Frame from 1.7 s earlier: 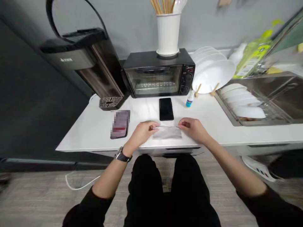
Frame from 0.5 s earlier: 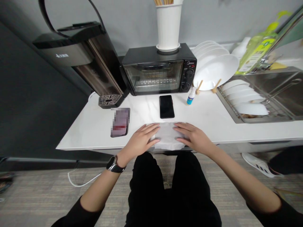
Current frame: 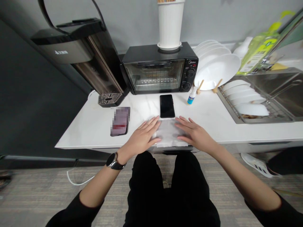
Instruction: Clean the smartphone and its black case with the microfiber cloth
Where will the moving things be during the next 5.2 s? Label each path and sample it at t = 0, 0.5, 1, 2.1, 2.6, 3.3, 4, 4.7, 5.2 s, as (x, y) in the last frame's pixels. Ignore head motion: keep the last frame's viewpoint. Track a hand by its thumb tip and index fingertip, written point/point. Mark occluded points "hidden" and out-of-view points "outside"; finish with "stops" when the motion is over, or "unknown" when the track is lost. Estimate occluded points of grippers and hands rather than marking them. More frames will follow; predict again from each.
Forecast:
small spray bottle: (192, 95) (192, 95) (192, 95) (174, 146) (207, 145) hidden hidden (202, 93) (202, 92)
black smartphone: (167, 106) (167, 106) (167, 106) (167, 106) (167, 106) (167, 106) (167, 106) (167, 106) (172, 99)
translucent black phone case: (167, 106) (167, 106) (167, 106) (167, 106) (167, 106) (167, 106) (167, 106) (167, 106) (172, 99)
left hand: (161, 141)/(162, 122) (162, 143)/(163, 123) (161, 141)/(163, 122) (173, 149)/(166, 148) (146, 126)/(142, 133) (153, 126)/(148, 131) (181, 149)/(162, 150) (174, 114)/(172, 112) (171, 109)/(166, 95)
right hand: (177, 139)/(172, 125) (175, 139)/(172, 123) (176, 137)/(173, 119) (168, 153)/(172, 146) (206, 135)/(199, 141) (177, 126)/(173, 122) (177, 152)/(165, 144) (198, 91)/(196, 88) (193, 94)/(199, 88)

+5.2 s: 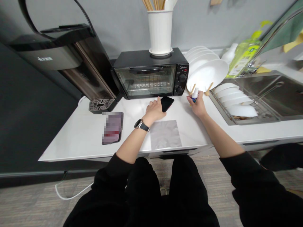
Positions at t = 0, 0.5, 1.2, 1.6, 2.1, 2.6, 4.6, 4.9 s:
black smartphone: (165, 103) (165, 104) (164, 104) (164, 104) (165, 102) (161, 97) (159, 97) (161, 102)
translucent black phone case: (165, 103) (165, 104) (164, 104) (164, 104) (165, 102) (161, 98) hidden (179, 109)
right hand: (187, 97)/(192, 91) (188, 111)/(193, 106) (170, 92)/(168, 100) (170, 92)/(167, 99) (171, 91)/(166, 95) (169, 91)/(167, 96) unknown

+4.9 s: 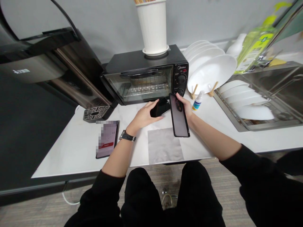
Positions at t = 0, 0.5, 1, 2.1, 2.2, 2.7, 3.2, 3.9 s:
gray microfiber cloth: (165, 146) (165, 146) (165, 146) (164, 106) (162, 106) (163, 101) (156, 113) (163, 107)
black smartphone: (160, 108) (159, 116) stops
translucent black phone case: (179, 116) (171, 118) (165, 113) (162, 117) (162, 118) (161, 115) (150, 106) (160, 117)
left hand: (163, 118)/(160, 100) (165, 123)/(167, 113) unknown
right hand: (175, 93)/(173, 103) (171, 94)/(170, 104) (175, 93)/(172, 102) (165, 101)/(164, 98) (161, 105)/(157, 100) (167, 103)/(159, 100) (159, 114)/(154, 116) (162, 106)/(157, 105)

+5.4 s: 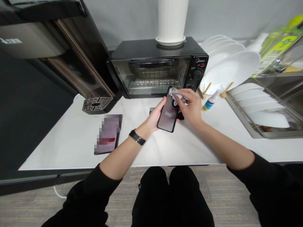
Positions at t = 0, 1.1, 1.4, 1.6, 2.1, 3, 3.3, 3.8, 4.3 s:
gray microfiber cloth: (176, 96) (165, 109) (160, 117) (164, 110) (177, 99) (164, 113) (176, 100) (173, 102) (165, 111)
translucent black phone case: (169, 110) (168, 109) (159, 102) (160, 102) (171, 115) (158, 102) (169, 109) (170, 113) (160, 103)
left hand: (165, 97)/(179, 100) (162, 97)/(170, 100) (149, 93)/(167, 94) (151, 93)/(167, 92) (169, 101)/(181, 105) (150, 93)/(168, 95) (162, 97)/(174, 96) (167, 99)/(177, 103) (151, 94)/(168, 92)
right hand: (177, 97)/(173, 94) (167, 110)/(161, 110) (166, 117)/(160, 119) (170, 110)/(164, 111) (177, 98)/(173, 96) (164, 116)/(162, 116) (174, 100)/(170, 99) (170, 103)/(167, 102) (165, 113)/(162, 114)

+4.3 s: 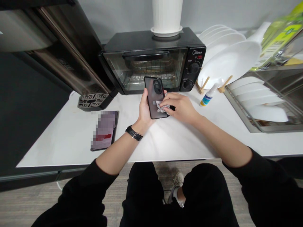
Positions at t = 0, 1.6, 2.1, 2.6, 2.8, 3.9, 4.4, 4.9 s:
gray microfiber cloth: (161, 107) (160, 118) (162, 108) (173, 94) (170, 98) (171, 94) (159, 106) (163, 103)
translucent black phone case: (156, 98) (162, 101) (158, 98) (168, 112) (167, 110) (169, 107) (161, 98) (159, 98)
left hand: (147, 88)/(163, 87) (156, 92)/(169, 91) (149, 88)/(163, 85) (165, 96)/(179, 99) (163, 95)/(176, 99) (164, 93)/(174, 92) (150, 89)/(164, 86) (149, 88)/(162, 83)
right hand: (161, 109)/(158, 109) (158, 116)/(156, 118) (164, 108)/(160, 110) (173, 92)/(169, 91) (167, 96)/(164, 95) (171, 92)/(170, 92) (157, 109)/(156, 108) (165, 102)/(161, 103)

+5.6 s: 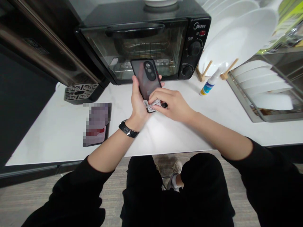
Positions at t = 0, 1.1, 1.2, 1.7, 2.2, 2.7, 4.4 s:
gray microfiber cloth: (151, 105) (169, 80) (169, 78) (153, 105) (164, 88) (172, 79) (156, 95)
translucent black phone case: (147, 83) (164, 95) (165, 97) (155, 86) (158, 89) (163, 97) hidden
left hand: (136, 75)/(153, 66) (155, 79)/(170, 80) (158, 81)/(173, 82) (143, 74)/(162, 75) (147, 75)/(164, 75) (159, 78)/(171, 81) unknown
right hand: (151, 106)/(150, 106) (171, 82)/(166, 78) (172, 81)/(168, 76) (150, 106)/(150, 105) (166, 91)/(160, 88) (171, 81)/(169, 79) (157, 96)/(155, 97)

